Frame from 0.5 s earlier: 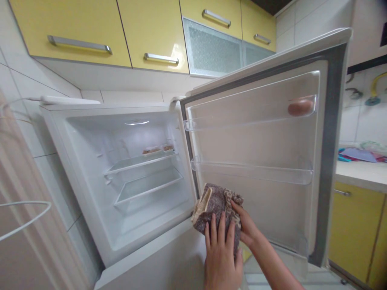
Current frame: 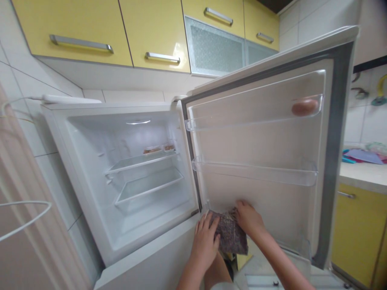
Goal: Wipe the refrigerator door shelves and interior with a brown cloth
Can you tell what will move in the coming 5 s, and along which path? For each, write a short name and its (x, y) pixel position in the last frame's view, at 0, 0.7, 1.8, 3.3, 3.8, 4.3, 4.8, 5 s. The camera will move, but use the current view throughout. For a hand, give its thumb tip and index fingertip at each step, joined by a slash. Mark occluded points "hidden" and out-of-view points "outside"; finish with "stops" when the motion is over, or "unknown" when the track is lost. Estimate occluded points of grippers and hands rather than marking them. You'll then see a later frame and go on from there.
brown cloth: (230, 231) (220, 223) (230, 224) (275, 221) (254, 219) (226, 218) (255, 219) (270, 220)
white refrigerator door with clear shelves: (257, 161) (252, 160) (249, 157) (246, 153) stops
left hand: (215, 237)/(219, 218) (206, 233)/(210, 213) (205, 235)/(212, 214) (208, 234)/(213, 210) (208, 232)/(214, 210) (208, 231)/(214, 210) (211, 217)/(215, 212) (214, 214)/(215, 214)
right hand: (236, 213)/(231, 204) (222, 231)/(221, 221) (232, 227)/(232, 219) (281, 221)/(273, 211) (257, 218)/(254, 213) (227, 219)/(226, 212) (266, 221)/(256, 210) (283, 223)/(268, 210)

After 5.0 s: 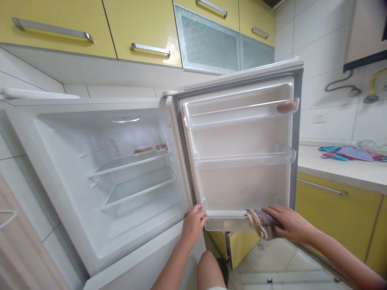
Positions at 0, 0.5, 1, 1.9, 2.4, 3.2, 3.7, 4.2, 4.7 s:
brown cloth: (264, 222) (231, 222) (216, 209) (263, 218) (236, 213) (219, 178) (220, 196) (230, 180) (257, 197)
right hand: (277, 225)/(262, 212) (233, 224)/(231, 216) (214, 207)/(211, 200) (267, 220)/(260, 218) (240, 216)/(235, 212) (220, 185)/(212, 175) (216, 204)/(217, 206) (232, 187)/(221, 184) (252, 209)/(258, 213)

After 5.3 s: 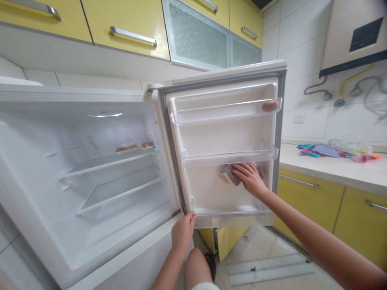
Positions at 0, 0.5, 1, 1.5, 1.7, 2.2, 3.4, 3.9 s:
brown cloth: (238, 173) (254, 192) (248, 174) (253, 195) (242, 198) (223, 181) (219, 205) (290, 213)
right hand: (243, 177)/(232, 171) (250, 205)/(255, 207) (252, 176)/(244, 177) (247, 204)/(249, 209) (236, 206)/(239, 208) (228, 187)/(225, 178) (219, 197)/(220, 189) (282, 219)/(290, 210)

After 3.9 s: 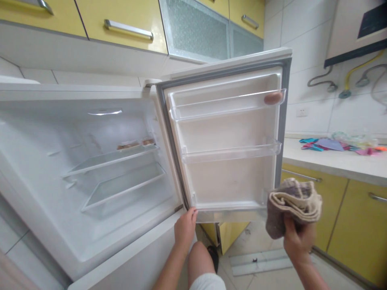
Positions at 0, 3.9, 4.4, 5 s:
brown cloth: (293, 208) hidden (248, 230) (198, 227)
right hand: (284, 214)/(292, 204) (260, 216)/(254, 215) (259, 214)/(258, 223) (259, 218)/(256, 219)

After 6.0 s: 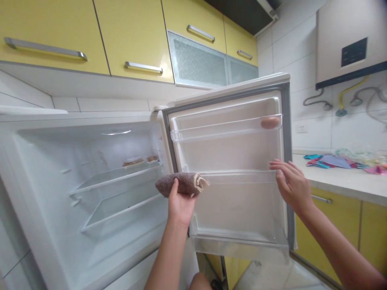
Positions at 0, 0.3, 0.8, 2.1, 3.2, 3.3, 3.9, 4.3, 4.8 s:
brown cloth: (181, 184) (204, 185) (269, 184) hidden (186, 185) (184, 186) (195, 173) (240, 176) (235, 179)
left hand: (177, 178)/(183, 176) (205, 179)/(206, 178) (277, 181)/(266, 177) unknown
right hand: (277, 172)/(268, 170) (283, 172)/(268, 165) (278, 166)/(267, 169) (276, 172)/(266, 168) (285, 169)/(271, 166) (285, 169)/(271, 165) (276, 171)/(268, 165) (265, 168)/(257, 156) (237, 186)/(224, 169)

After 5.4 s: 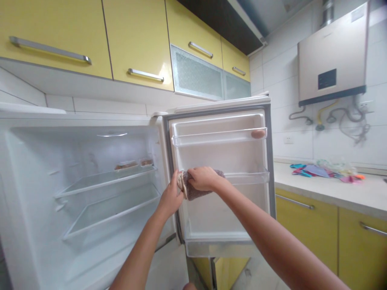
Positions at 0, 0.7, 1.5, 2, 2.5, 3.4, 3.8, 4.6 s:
brown cloth: (198, 184) (246, 181) (217, 172) (202, 175) (245, 175) (227, 159) (194, 168) hidden
white refrigerator door with clear shelves: (220, 176) (220, 177) (222, 178) (223, 178) (224, 179) (225, 182) (223, 182) (228, 184)
left hand: (181, 192)/(178, 170) (179, 194)/(184, 177) (182, 194)/(186, 177) (180, 195)/(184, 179) (174, 197)/(181, 181) (175, 198)/(183, 182) (177, 197)/(182, 180) (176, 199)/(180, 180)
right hand: (190, 180)/(191, 177) (246, 176)/(243, 169) (214, 174)/(207, 166) (199, 178)/(190, 172) (249, 168)/(239, 173) (228, 162)/(217, 161) (193, 171)/(189, 172) unknown

